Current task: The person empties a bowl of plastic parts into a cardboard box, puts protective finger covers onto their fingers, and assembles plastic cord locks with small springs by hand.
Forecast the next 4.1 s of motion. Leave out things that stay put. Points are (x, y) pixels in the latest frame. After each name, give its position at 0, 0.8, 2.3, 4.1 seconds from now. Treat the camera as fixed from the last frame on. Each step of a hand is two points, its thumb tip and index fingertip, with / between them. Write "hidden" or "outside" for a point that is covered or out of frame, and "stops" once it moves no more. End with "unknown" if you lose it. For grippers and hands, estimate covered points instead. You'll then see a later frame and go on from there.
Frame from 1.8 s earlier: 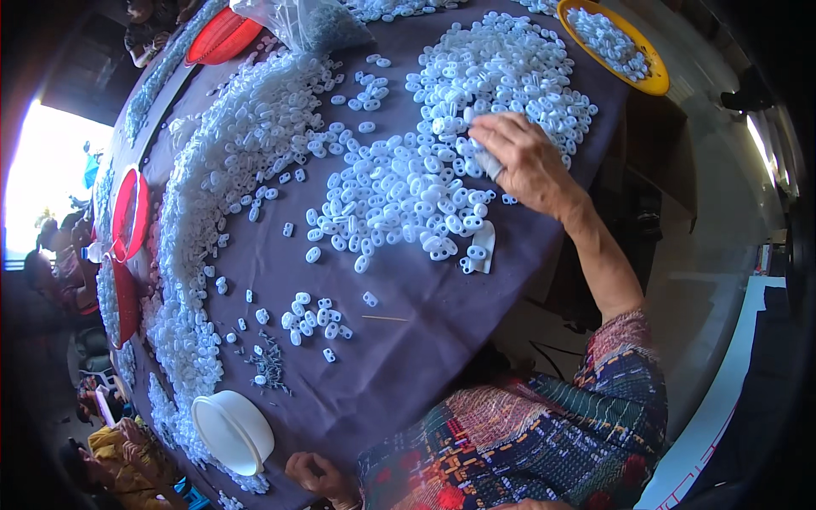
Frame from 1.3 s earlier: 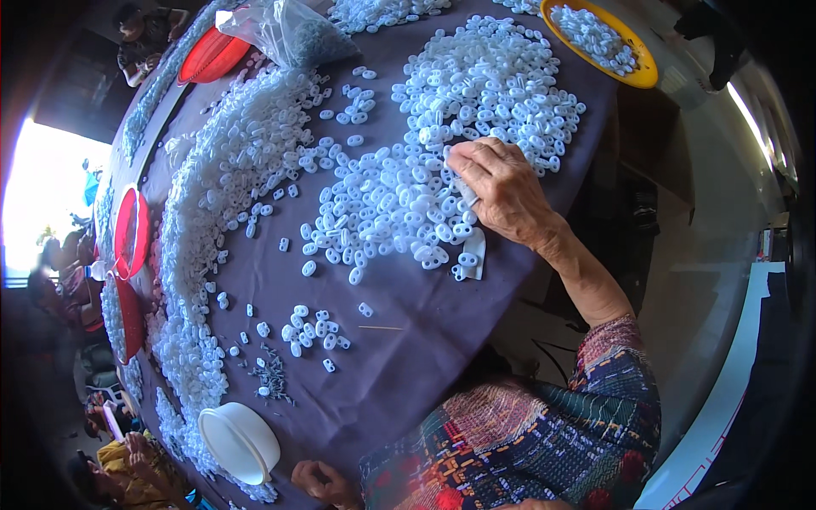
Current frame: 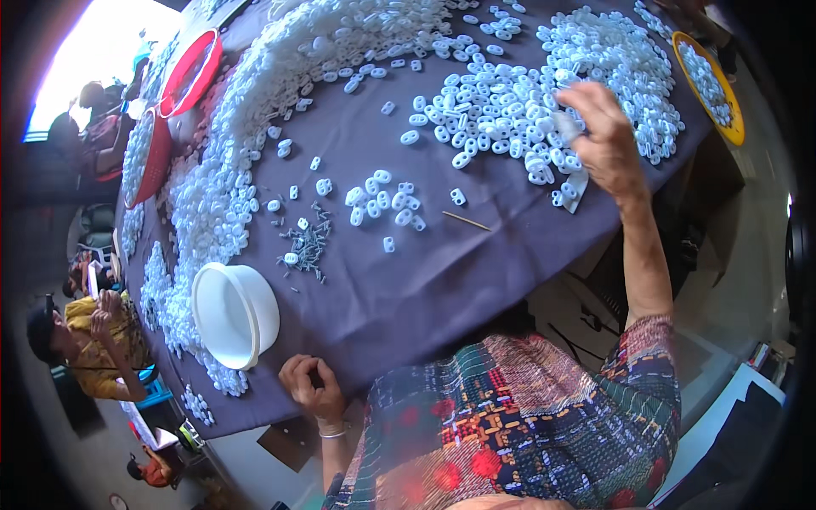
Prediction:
right hand: (567, 116)/(558, 93) (500, 96)/(482, 81) (424, 91)/(389, 83) (401, 175)/(381, 173)

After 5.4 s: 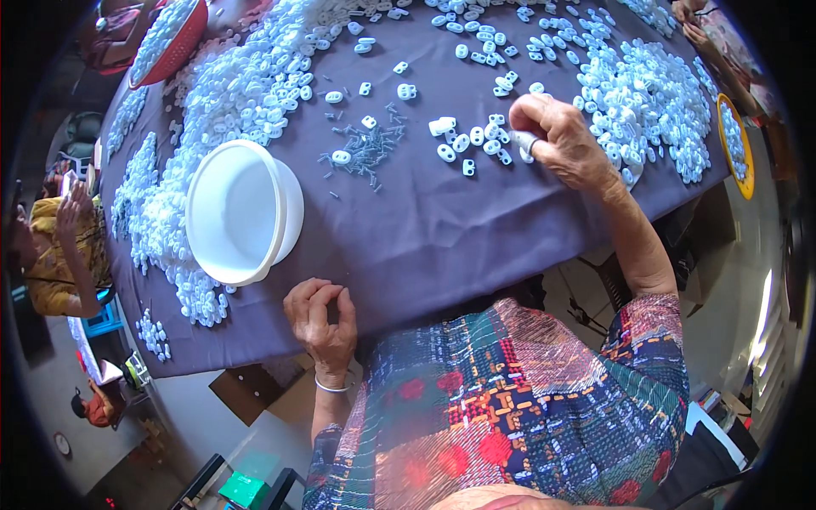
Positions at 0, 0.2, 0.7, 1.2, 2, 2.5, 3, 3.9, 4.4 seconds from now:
right hand: (519, 134)/(521, 124) (503, 124)/(493, 110) (489, 143)/(470, 134) (640, 110)/(625, 88) (457, 123)/(448, 113) (528, 108)/(531, 98) (537, 154)/(537, 142) (467, 155)/(453, 138) (455, 175)/(442, 160)

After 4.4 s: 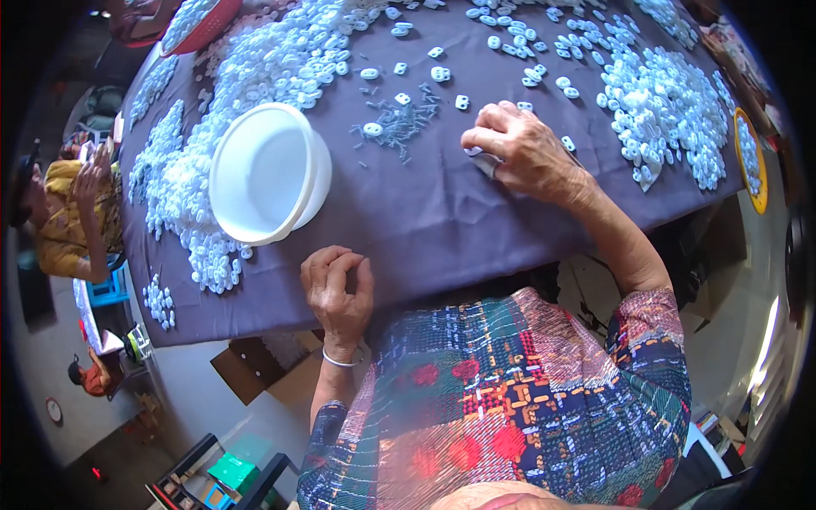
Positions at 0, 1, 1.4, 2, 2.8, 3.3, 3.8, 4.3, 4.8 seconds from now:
left hand: (361, 263)/(356, 260) (358, 262)/(355, 261) (360, 262)/(355, 261) (377, 255)/(370, 258) (384, 272)/(373, 261) (389, 282)/(377, 260) (386, 292)/(375, 270) stops
right hand: (482, 160)/(471, 144) (577, 156)/(581, 151) (579, 160)/(583, 156) (594, 148)/(589, 139) (485, 164)/(477, 160) (466, 181)/(466, 175) (456, 185)/(450, 179) (446, 186)/(446, 187) (439, 195)/(429, 187)

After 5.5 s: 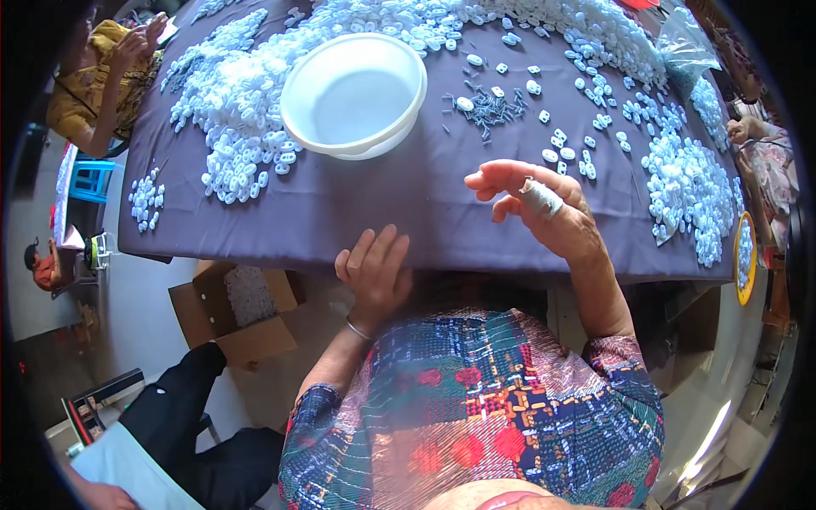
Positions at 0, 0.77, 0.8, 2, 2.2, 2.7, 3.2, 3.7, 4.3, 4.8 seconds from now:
left hand: (403, 266)/(401, 239) (337, 245)/(323, 235) (319, 234)/(305, 226) (432, 220)/(437, 204) (430, 223)/(434, 210) (444, 220)/(447, 206) (459, 195)/(465, 175) (441, 137)/(451, 147) (425, 133)/(436, 124) (490, 145)/(486, 159)
right hand: (528, 186)/(489, 171) (505, 198)/(506, 189) (508, 195)/(508, 188) (479, 108)/(475, 94) (468, 105)/(464, 99) (522, 184)/(529, 179) (488, 192)/(495, 187) (471, 170)/(484, 161) (481, 157)/(490, 143) (473, 160)/(477, 145)

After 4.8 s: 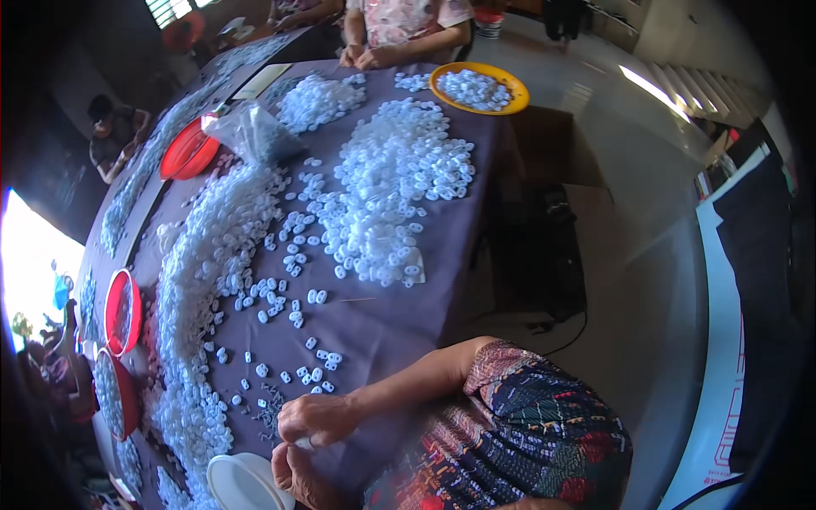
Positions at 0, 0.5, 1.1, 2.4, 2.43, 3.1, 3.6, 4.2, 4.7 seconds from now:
white two-hole cord lock plunger: hidden hidden hidden (302, 396) (302, 396) (309, 400) (313, 417) (318, 422) (319, 421)
left hand: (293, 450)/(305, 448) (285, 440)/(282, 435) (298, 446)/(291, 442) (309, 427)/(300, 430) (308, 426)/(299, 430) (306, 423)/(296, 424) (306, 438)/(295, 436) stops
right hand: (306, 445)/(295, 442) (292, 439)/(287, 435) (301, 422)/(286, 418) (297, 400)/(298, 399) (297, 401)/(298, 399) (305, 407)/(307, 403) (311, 424)/(310, 418) (316, 425)/(316, 422) (318, 423)/(319, 421)

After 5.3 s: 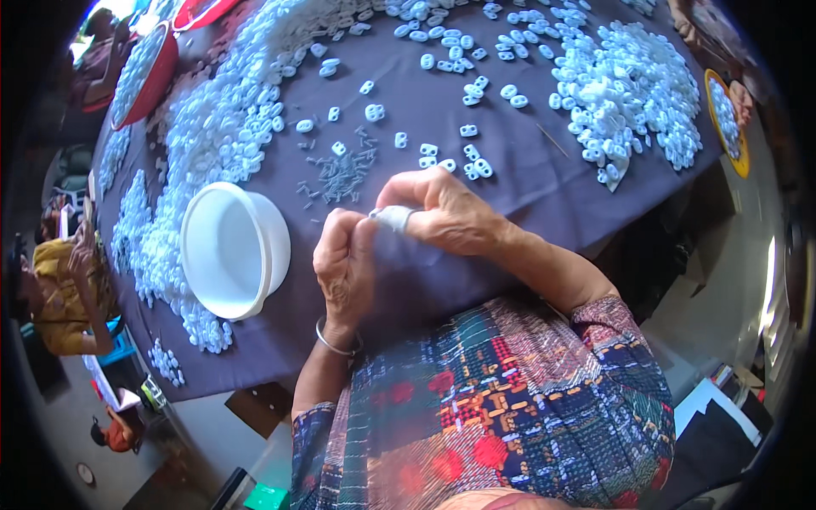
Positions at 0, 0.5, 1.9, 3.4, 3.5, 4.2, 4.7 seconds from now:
white two-hole cord lock plunger: (376, 214) (409, 162) (395, 212) (393, 226) stops
small dark metal spring: (371, 215) (398, 170) (390, 220) (388, 227) (389, 226) hidden hidden
left hand: (369, 222)/(367, 231) (364, 221)/(354, 216) (373, 227)/(374, 210) (384, 236)/(378, 226) (384, 234)/(378, 224) (385, 234)/(381, 229) (386, 234)/(390, 231)
right hand: (379, 217)/(383, 219) (412, 164)/(408, 165) (399, 214)/(405, 215) (398, 227)/(403, 228) (397, 227)/(402, 228) (407, 245)/(407, 224) (407, 243)/(402, 224)

